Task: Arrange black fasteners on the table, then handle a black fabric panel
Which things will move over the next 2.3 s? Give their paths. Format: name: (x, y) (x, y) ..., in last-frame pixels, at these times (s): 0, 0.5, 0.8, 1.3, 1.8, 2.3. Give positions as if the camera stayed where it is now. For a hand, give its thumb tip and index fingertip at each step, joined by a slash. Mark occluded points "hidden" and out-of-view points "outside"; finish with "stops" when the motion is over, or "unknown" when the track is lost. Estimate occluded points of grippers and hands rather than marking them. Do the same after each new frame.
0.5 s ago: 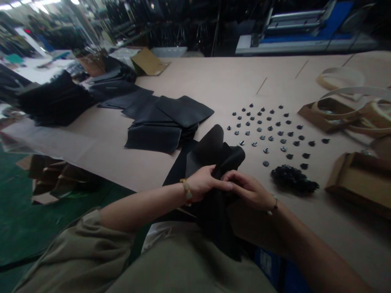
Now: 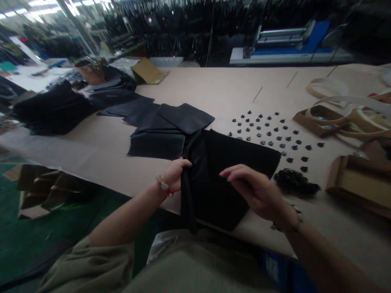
black fabric panel: (223, 179) (205, 191) (203, 192) (206, 185) (199, 186) (198, 188)
small black fastener: hidden hidden (194, 170) (211, 172) (205, 176) hidden
left hand: (195, 165)/(198, 163) (190, 179)/(179, 149) (192, 176)/(190, 167) (203, 171)/(199, 163) (175, 162)/(171, 152) (177, 165)/(178, 169)
right hand: (235, 182)/(230, 181) (201, 185)/(200, 188) (193, 169)/(193, 170) (212, 176)/(213, 169) (205, 178)/(205, 176) (196, 181)/(196, 179)

